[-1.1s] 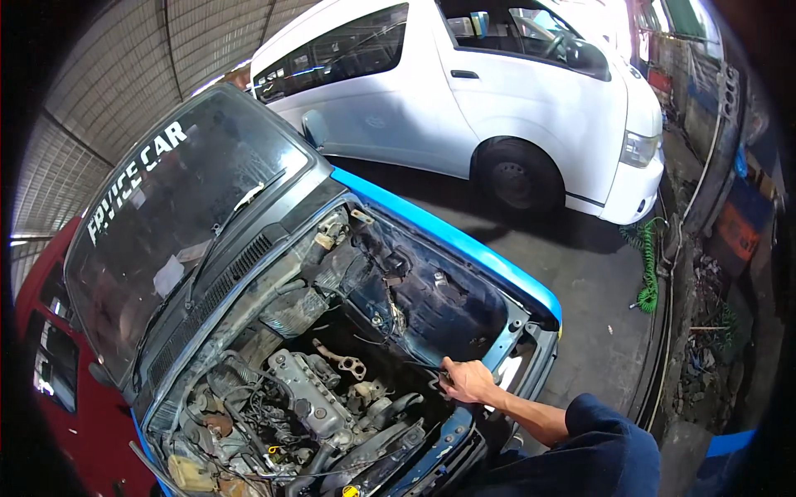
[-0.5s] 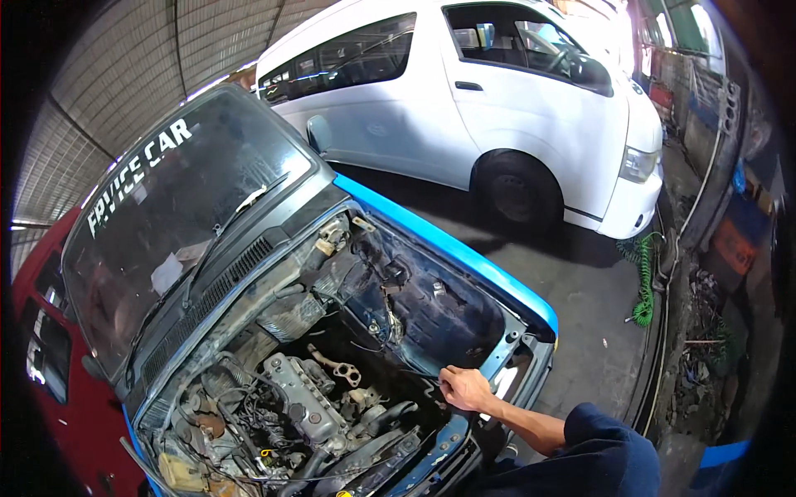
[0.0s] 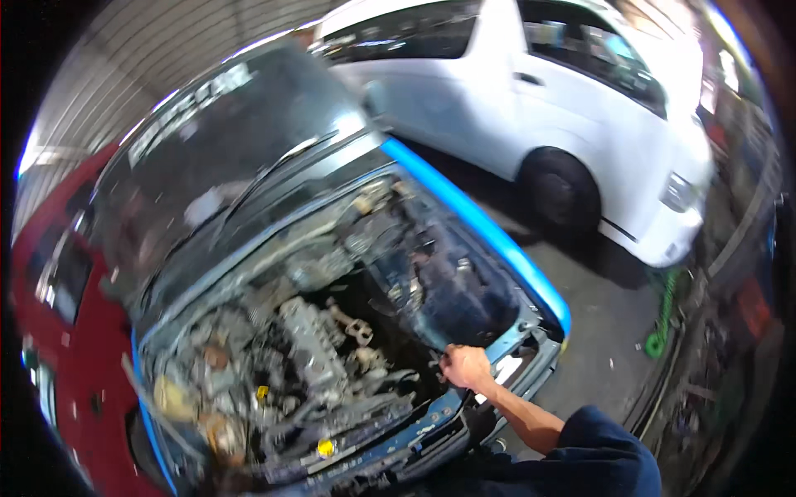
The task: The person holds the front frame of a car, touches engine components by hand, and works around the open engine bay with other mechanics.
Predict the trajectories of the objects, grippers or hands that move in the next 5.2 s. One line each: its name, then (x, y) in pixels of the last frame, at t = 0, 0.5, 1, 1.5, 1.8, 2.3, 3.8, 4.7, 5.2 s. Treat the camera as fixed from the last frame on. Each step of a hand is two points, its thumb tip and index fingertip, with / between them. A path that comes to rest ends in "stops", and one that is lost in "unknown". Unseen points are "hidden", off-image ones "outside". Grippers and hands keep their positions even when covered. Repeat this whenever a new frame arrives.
left hand: (261, 483)/(248, 485) outside outside outside outside outside outside outside outside
right hand: (446, 359)/(453, 358) (447, 355)/(454, 355) (449, 351)/(453, 348) (447, 346)/(452, 342) (447, 347)/(453, 341) (451, 346)/(456, 342) (273, 427)/(288, 409) (199, 446)/(203, 430) (194, 478)/(198, 466)

